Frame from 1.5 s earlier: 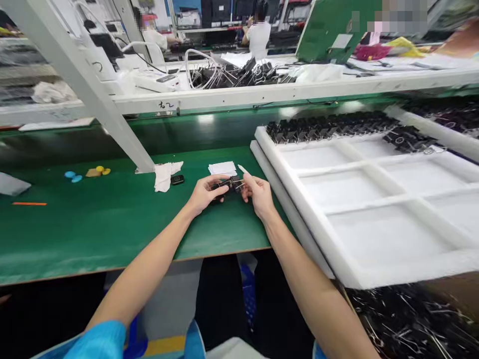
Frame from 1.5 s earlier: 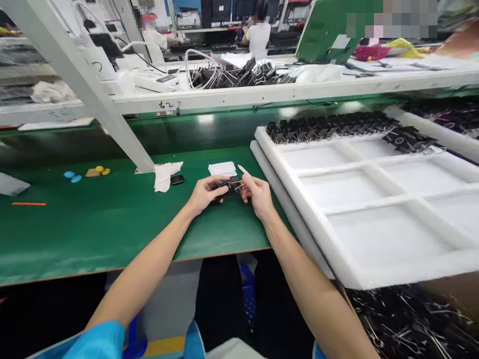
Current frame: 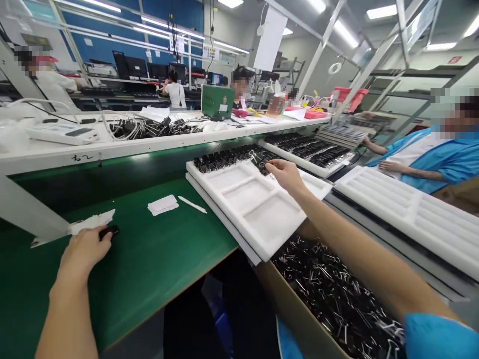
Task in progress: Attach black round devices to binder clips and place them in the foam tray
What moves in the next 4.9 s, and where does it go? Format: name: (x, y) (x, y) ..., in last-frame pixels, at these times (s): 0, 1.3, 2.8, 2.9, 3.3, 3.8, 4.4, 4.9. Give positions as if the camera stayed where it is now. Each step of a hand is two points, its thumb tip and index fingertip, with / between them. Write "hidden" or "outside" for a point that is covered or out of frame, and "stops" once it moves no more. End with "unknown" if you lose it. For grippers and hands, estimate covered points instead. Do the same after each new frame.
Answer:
black rounded device: (110, 231) (145, 229) (145, 228) (144, 225) (140, 221) (144, 221) (151, 225) (148, 216)
black binder clip: hidden hidden hidden (190, 289) (162, 210) (159, 220) (157, 227) (144, 228)
left hand: (108, 230)/(104, 225) (159, 227)/(158, 220) (156, 226)/(155, 220) (155, 224)/(154, 218) (150, 219)/(148, 215) (147, 219)/(146, 214) (151, 224)/(151, 218) (151, 210)/(145, 204)

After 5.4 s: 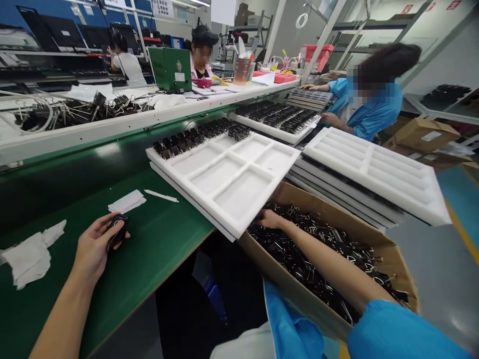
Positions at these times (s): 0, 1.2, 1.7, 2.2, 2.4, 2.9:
black rounded device: (118, 224) (120, 230) (119, 234) (125, 243) stops
black binder clip: (117, 239) (113, 246) (108, 248) (110, 257) (110, 257) (110, 252)
black binder clip: hidden (185, 242) (142, 227) (141, 236) stops
left hand: (127, 221)/(120, 212) (124, 227)/(125, 221) (122, 232)/(124, 224) (129, 239)/(134, 231) stops
right hand: (257, 222)/(256, 219) (198, 245)/(193, 263) (144, 219)/(154, 229) (146, 232)/(142, 235) (145, 232)/(141, 236) (141, 233)/(138, 228)

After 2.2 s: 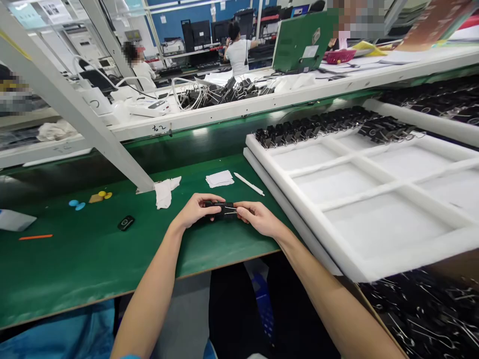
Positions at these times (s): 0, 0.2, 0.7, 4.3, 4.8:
black rounded device: (126, 222) (126, 222) (126, 222) (227, 198) (224, 196)
left hand: (222, 208)/(225, 202) (223, 208)/(226, 203) (224, 208)/(226, 202) (232, 197)/(232, 189) (228, 194)/(225, 188)

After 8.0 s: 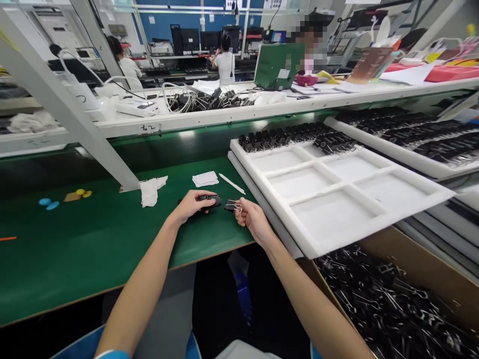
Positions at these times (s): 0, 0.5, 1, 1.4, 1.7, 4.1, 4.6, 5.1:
black rounded device: (213, 200) (214, 201) (214, 205) (217, 208) (302, 185) hidden hidden hidden
black binder clip: (204, 203) (205, 204) (205, 207) (205, 207) (290, 170) hidden hidden hidden
black binder clip: (231, 205) (231, 201) (225, 205) (226, 209) (314, 196) hidden hidden hidden
black rounded device: (180, 201) (180, 201) (180, 201) (180, 201) (184, 197) (206, 195) (208, 197) (205, 188)
black binder clip: hidden hidden hidden hidden hidden hidden (265, 306) (223, 192)
left hand: (218, 200)/(219, 195) (218, 201)/(219, 195) (221, 206)/(224, 200) (220, 205)/(223, 197) (193, 192)/(186, 187) (212, 197)/(210, 191) (214, 199)/(210, 194) (211, 189)/(204, 186)
right hand: (240, 198)/(237, 207) (239, 198)/(231, 199) (234, 202)/(227, 203) (224, 210)/(222, 206) (306, 191)/(309, 191) unknown

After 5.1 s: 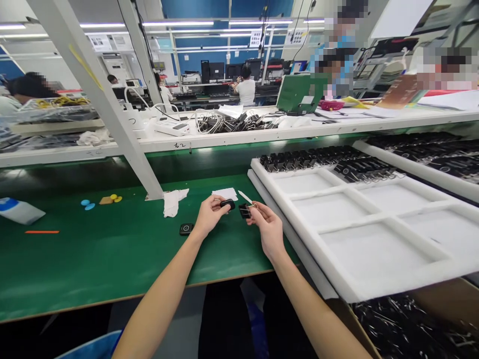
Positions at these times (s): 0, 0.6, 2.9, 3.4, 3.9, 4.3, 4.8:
black rounded device: (228, 204) (233, 210) (222, 202) (226, 205) (232, 212) (227, 213) (231, 224)
black binder clip: (245, 210) (244, 211) (219, 214) (221, 214) (225, 218) (218, 216) (221, 225)
black binder clip: hidden hidden hidden hidden (273, 317) (244, 221) (240, 227)
left hand: (233, 206)/(226, 202) (237, 210)/(234, 205) (228, 201)/(226, 199) (233, 206)/(229, 199) (237, 211)/(236, 207) (231, 215)/(232, 209) (235, 227)/(239, 222)

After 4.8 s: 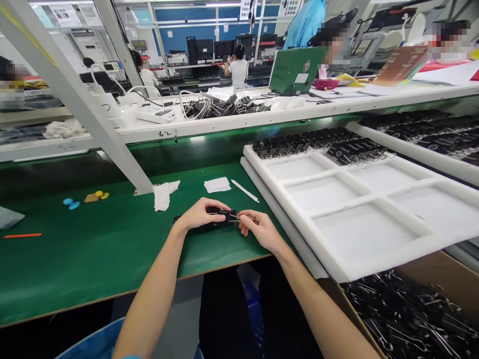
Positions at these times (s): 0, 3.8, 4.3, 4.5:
black rounded device: (177, 219) (227, 193) stops
left hand: (227, 218)/(232, 212) (232, 195)/(229, 190) stops
right hand: (240, 216)/(237, 219) (328, 291)/(327, 312) (243, 183)/(242, 188) (238, 185)/(236, 192)

